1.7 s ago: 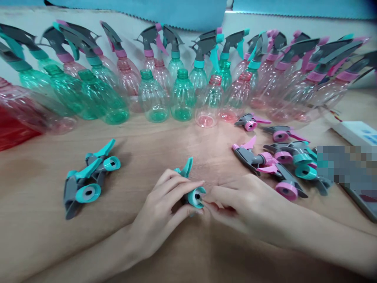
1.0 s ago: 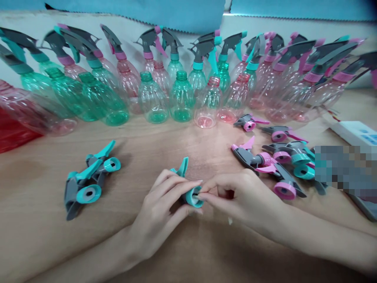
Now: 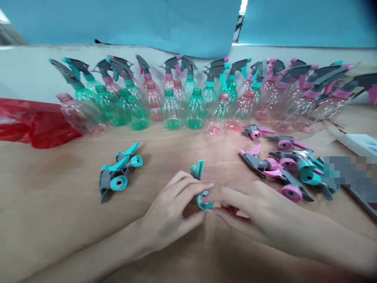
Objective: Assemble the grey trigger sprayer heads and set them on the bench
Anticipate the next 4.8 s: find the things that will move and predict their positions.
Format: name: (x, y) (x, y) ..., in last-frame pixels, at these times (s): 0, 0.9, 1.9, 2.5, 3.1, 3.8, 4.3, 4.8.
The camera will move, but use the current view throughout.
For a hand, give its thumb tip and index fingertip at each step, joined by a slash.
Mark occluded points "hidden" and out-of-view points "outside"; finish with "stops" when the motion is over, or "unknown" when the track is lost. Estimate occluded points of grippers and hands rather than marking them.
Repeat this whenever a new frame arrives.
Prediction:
grey sprayer head with teal collar: (202, 194) (105, 175) (117, 164) stops
grey sprayer head with pink collar: (259, 163) (259, 163) (264, 165) (223, 181) (198, 185) (200, 183) stops
left hand: (204, 206)/(213, 189) (114, 182)/(125, 164) (279, 166)/(269, 161) (240, 188)/(244, 176) (207, 187)/(207, 179) (210, 190)/(210, 176) (211, 189)/(212, 179) (212, 193)/(212, 180)
right hand: (219, 212)/(210, 209) (200, 215)/(198, 214) (308, 197)/(290, 194) (269, 192)/(265, 196) (218, 193)/(216, 201) (219, 182)/(214, 191) (216, 182)/(211, 186) (214, 187)/(213, 190)

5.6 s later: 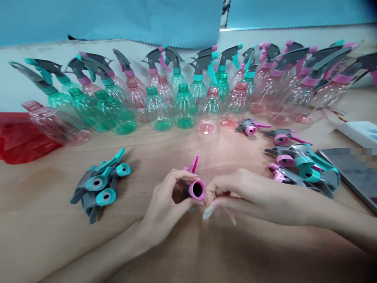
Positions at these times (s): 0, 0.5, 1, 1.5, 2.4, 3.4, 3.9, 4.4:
left hand: (197, 197)/(196, 182) (201, 200)/(198, 183) (202, 203)/(198, 183) (204, 205)/(200, 185) (203, 205)/(202, 187) (205, 204)/(205, 188) stops
right hand: (211, 200)/(216, 212) (211, 194)/(206, 193) (207, 195)/(204, 202) (214, 194)/(213, 196) (211, 196)/(209, 201) (210, 202)/(208, 204) (208, 196)/(203, 202) (213, 196)/(206, 198)

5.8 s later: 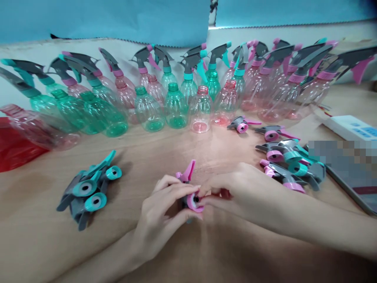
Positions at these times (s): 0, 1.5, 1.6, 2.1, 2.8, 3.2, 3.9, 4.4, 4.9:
grey sprayer head with pink collar: (190, 197) (50, 172) (68, 166) (119, 170) (120, 163) stops
grey sprayer head with pink collar: (287, 178) (287, 178) (287, 178) (287, 178) (277, 176) (270, 178) (187, 204) (188, 207) (183, 203)
left hand: (201, 212)/(201, 192) (57, 179)/(38, 163) (75, 172)/(63, 160) (133, 176)/(127, 164) (281, 182)/(292, 176) (281, 184)/(291, 183) (200, 208)/(192, 201) (204, 227)/(195, 215) (199, 213)/(195, 209)
right hand: (203, 199)/(199, 202) (157, 226)/(150, 223) (160, 226)/(153, 223) (191, 239)/(183, 229) (306, 252)/(297, 250) (322, 218)/(307, 215) (202, 212)/(201, 207) (195, 211)/(203, 213) (195, 208)/(198, 204)

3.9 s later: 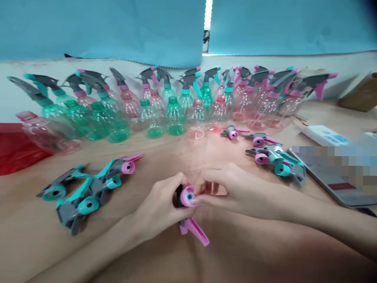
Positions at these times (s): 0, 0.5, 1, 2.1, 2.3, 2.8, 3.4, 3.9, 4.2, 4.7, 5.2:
grey sprayer head with pink collar: (185, 203) (185, 207) (181, 203) (180, 204) (183, 201) (196, 197) (196, 198) (192, 190) (193, 187) (195, 195) (196, 199)
grey sprayer head with pink collar: (232, 133) (232, 133) (232, 133) (231, 131) (231, 133) (238, 146) (224, 143) (206, 146) stops
grey sprayer head with pink collar: (259, 140) (259, 140) (259, 140) hidden hidden (268, 138) (247, 138) (230, 144) stops
grey sprayer head with pink collar: (261, 155) (261, 155) (261, 155) (261, 155) (261, 155) (260, 154) (240, 154) (233, 161) hidden hidden hidden
grey sprayer head with teal collar: (276, 156) (276, 156) (276, 156) (276, 156) (276, 156) (275, 157) (253, 158) (249, 163) (248, 161) (245, 158) (242, 155)
grey sprayer head with teal collar: (288, 170) (288, 170) (288, 170) (288, 170) (288, 170) (285, 173) (267, 175) (263, 182) hidden hidden hidden
left hand: (197, 204)/(189, 197) (200, 220)/(192, 210) (196, 208)/(192, 205) (195, 209)/(195, 183) (198, 207)/(198, 183) (210, 202)/(213, 181) (212, 205)/(213, 184) (206, 192)/(206, 176) (204, 189)/(202, 176) (211, 195)/(205, 189) (212, 194)/(204, 195)
right hand: (197, 201)/(197, 199) (192, 202)/(199, 204) (192, 200)/(194, 196) (235, 146)/(231, 134) (229, 141)/(225, 132) (260, 157)/(260, 133) (237, 165)/(231, 142) (230, 175)/(220, 144) (219, 182)/(214, 178) (209, 189)/(213, 193) (206, 192)/(212, 184)

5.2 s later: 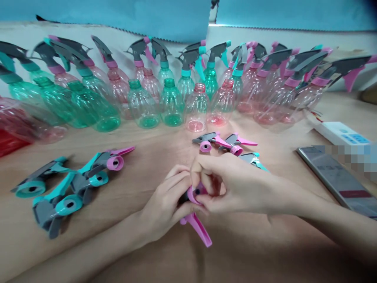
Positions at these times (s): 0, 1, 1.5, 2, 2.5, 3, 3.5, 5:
grey sprayer head with pink collar: (190, 201) (190, 194) (190, 191) (189, 194) (189, 197) stops
left hand: (210, 206)/(199, 201) (201, 192)/(200, 190) (202, 192)/(201, 178) (205, 205)/(204, 181) (205, 204)/(206, 181) (206, 206)/(205, 180) (207, 207)/(207, 181) (206, 206)/(206, 188)
right hand: (202, 201)/(211, 194) (208, 189)/(210, 194) (208, 185)/(211, 198) (202, 183)/(205, 193) (205, 187)/(202, 196) (214, 185)/(208, 202) (216, 185)/(205, 201) (205, 190)/(203, 203)

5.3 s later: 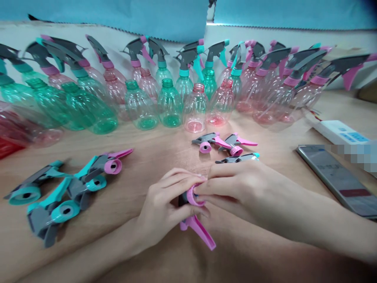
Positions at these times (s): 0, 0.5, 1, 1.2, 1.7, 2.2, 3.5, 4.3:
grey sprayer head with pink collar: (191, 202) (190, 207) (123, 224) (69, 196) (92, 172) (79, 181) (82, 175) (82, 175)
grey sprayer head with pink collar: (206, 143) (206, 143) (206, 143) (206, 143) (206, 143) (206, 143) (197, 171) (171, 195)
grey sprayer head with pink collar: (231, 161) (231, 161) (231, 161) (231, 161) (231, 161) (231, 161) (237, 168) (235, 172)
grey sprayer head with teal collar: (250, 158) (250, 158) (250, 158) (250, 158) (250, 158) (250, 158) (248, 169) (257, 180)
left hand: (208, 210)/(207, 188) (207, 208)/(207, 186) (140, 218)/(137, 191) (86, 190)/(66, 178) (102, 171)/(112, 157) (97, 176)/(118, 157) (200, 180)/(206, 168) (181, 204)/(181, 187)
right hand: (211, 198)/(206, 212) (203, 206)/(214, 217) (174, 230)/(169, 228) (162, 219)/(157, 213) (169, 203)/(165, 200) (173, 221)/(169, 213) (234, 176)/(227, 160) (187, 206)/(193, 219)

